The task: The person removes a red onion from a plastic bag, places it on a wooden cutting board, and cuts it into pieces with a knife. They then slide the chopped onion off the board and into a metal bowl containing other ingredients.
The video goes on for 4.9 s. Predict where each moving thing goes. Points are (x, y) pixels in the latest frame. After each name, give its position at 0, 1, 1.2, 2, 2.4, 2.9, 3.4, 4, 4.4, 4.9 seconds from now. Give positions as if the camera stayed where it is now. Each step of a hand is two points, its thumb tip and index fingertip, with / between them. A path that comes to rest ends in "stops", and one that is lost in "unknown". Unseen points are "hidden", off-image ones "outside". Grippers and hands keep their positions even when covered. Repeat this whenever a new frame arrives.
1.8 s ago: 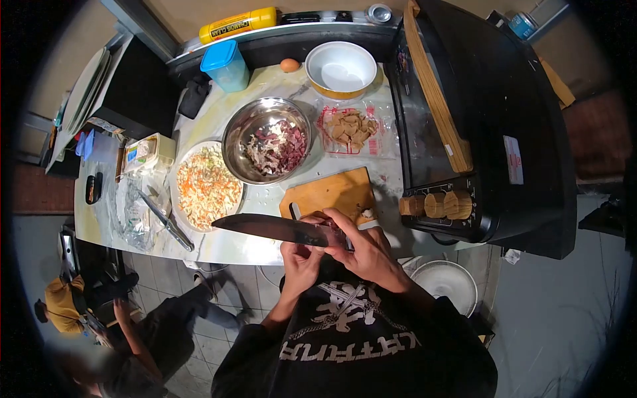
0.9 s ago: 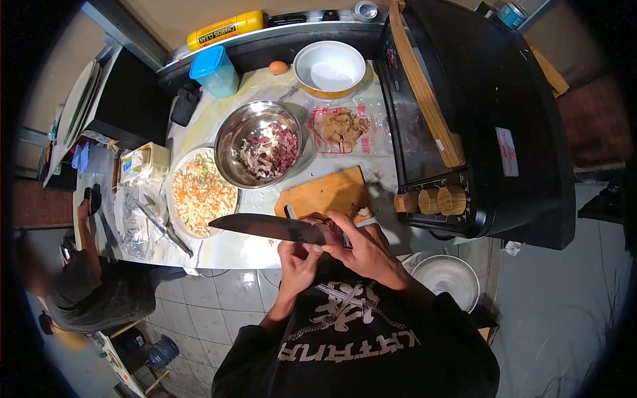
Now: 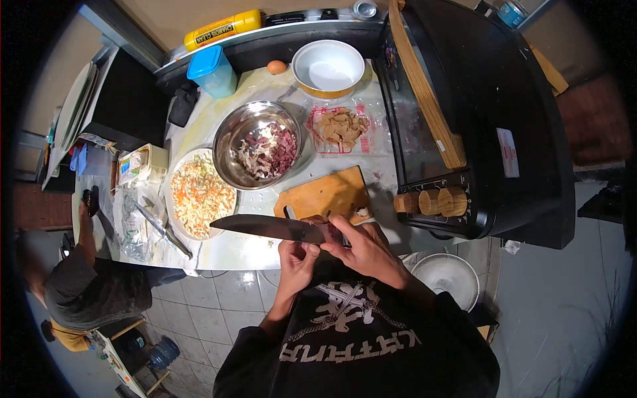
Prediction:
large kitchen knife: (287, 229) (289, 232) (288, 231) (286, 228) (296, 214) (288, 230) (287, 224) (290, 219) (290, 223) (292, 218)
left hand: (318, 242)/(313, 229) (315, 242)/(306, 216) (316, 239)/(307, 214) (317, 234)/(312, 216) (324, 234)/(317, 216) (322, 238)/(311, 213) (319, 239)/(307, 213) (328, 241)/(302, 204) (327, 244)/(301, 208) (328, 243)/(304, 212)
right hand: (321, 246)/(329, 220) (323, 251)/(329, 205) (322, 249)/(328, 203) (319, 245)/(326, 206) (328, 241)/(337, 202) (320, 251)/(334, 203) stops

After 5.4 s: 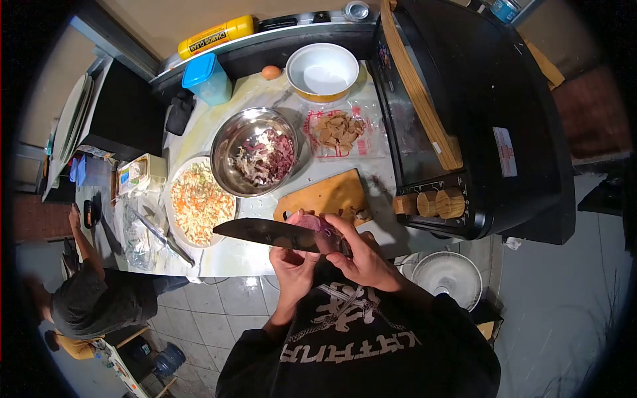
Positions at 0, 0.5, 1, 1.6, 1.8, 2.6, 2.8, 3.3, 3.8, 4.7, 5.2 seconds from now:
large kitchen knife: (287, 236) (285, 240) (285, 241) (286, 251) (286, 250) (332, 186) (331, 187) (324, 201) (326, 209) (319, 214) (318, 214)
red onion: (310, 225) (309, 225) (306, 222) (310, 225) (309, 220) (312, 212) (311, 211) (314, 206) stops
left hand: (322, 249)/(301, 217) (319, 245)/(297, 212) (308, 240)/(294, 207) (291, 220)/(309, 200) (287, 216)/(308, 196) (297, 211)/(310, 198) (299, 212)/(308, 199) (319, 216)/(309, 204) (314, 215)/(307, 207) (311, 217)/(307, 211) (312, 218)/(308, 212)
right hand: (326, 260)/(329, 213) (325, 258)/(330, 211) (324, 261)/(334, 209) (325, 265)/(330, 211) (325, 264)/(330, 210) (354, 214)/(333, 218) (352, 213)/(332, 220) (342, 231)/(345, 215) (350, 233)/(353, 228) (344, 237)/(349, 226) (344, 231)/(351, 227)

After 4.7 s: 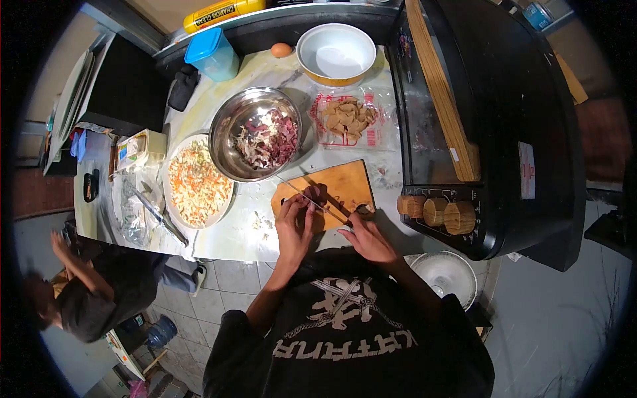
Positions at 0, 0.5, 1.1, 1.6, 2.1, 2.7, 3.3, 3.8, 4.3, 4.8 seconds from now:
large kitchen knife: (318, 205) (317, 204) (316, 204) (314, 203) (317, 203) (316, 203) (319, 208) (344, 191) (341, 184) (338, 184)
red onion: (312, 196) (311, 195) (311, 196) (310, 195) (311, 196) (312, 194) (315, 198) (321, 198) (317, 198) (329, 196)
left hand: (310, 208)/(306, 201) (310, 209)/(307, 202) (310, 209)/(307, 201) (310, 209)/(307, 202) (310, 210)/(308, 202) (309, 209)/(308, 202) (312, 213)/(311, 207) (324, 205)/(320, 179) (323, 209)/(315, 187) (326, 206)/(327, 182)
right hand: (343, 231)/(348, 220) (343, 225)/(351, 221) (341, 218)/(351, 218) (339, 219)/(351, 215) (339, 222)/(354, 223) (337, 223)/(354, 224) (344, 226)/(359, 223) (364, 214)/(363, 217) (363, 211)/(361, 216) (359, 207)/(360, 218)

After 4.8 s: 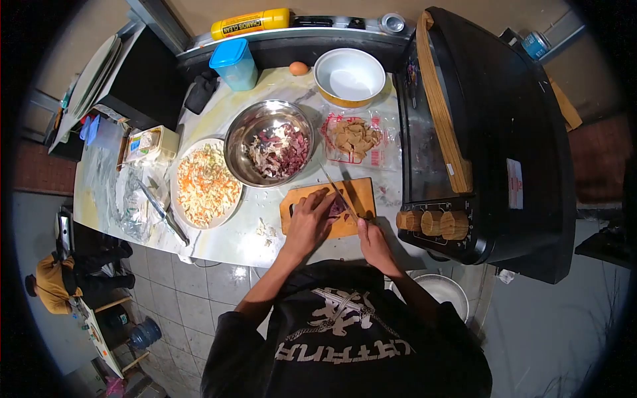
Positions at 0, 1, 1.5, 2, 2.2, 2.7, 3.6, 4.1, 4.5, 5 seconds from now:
large kitchen knife: (342, 198) (336, 212) stops
left hand: (331, 217)/(334, 193) (328, 217)/(330, 196) (324, 215)/(322, 200) (324, 215)/(325, 199) (325, 214)/(324, 199) (332, 198)/(329, 190) (355, 179)/(356, 154) (357, 180)/(358, 155) (356, 176)/(361, 152) (353, 178)/(364, 152)
right hand: (361, 220)/(360, 231) (356, 227)/(360, 233) stops

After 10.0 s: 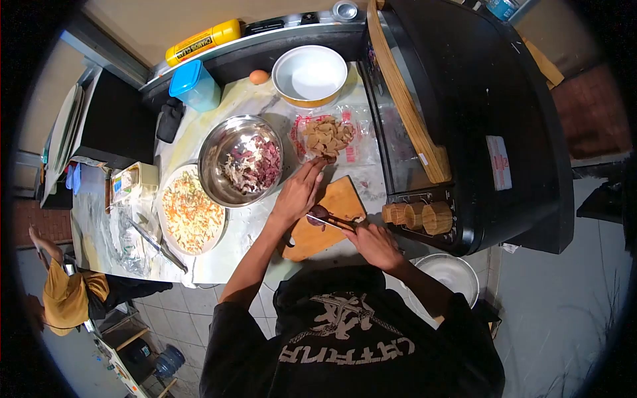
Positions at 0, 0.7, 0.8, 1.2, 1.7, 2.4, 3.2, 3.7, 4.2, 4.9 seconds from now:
left hand: (321, 177)/(325, 162) (321, 175)/(321, 160) (320, 173)/(321, 157) (319, 171)/(320, 160) (324, 183)/(327, 170) (313, 223)/(303, 214) (313, 223)/(306, 214) (316, 220)/(308, 209) stops
right hand: (345, 231)/(359, 236) (345, 230)/(357, 229) (344, 230)/(357, 231) (343, 230)/(358, 235) (344, 231)/(361, 236) (349, 240)/(359, 247) (345, 239)/(357, 249) (345, 238)/(351, 240) (348, 236)/(346, 231) (351, 235)/(354, 241)

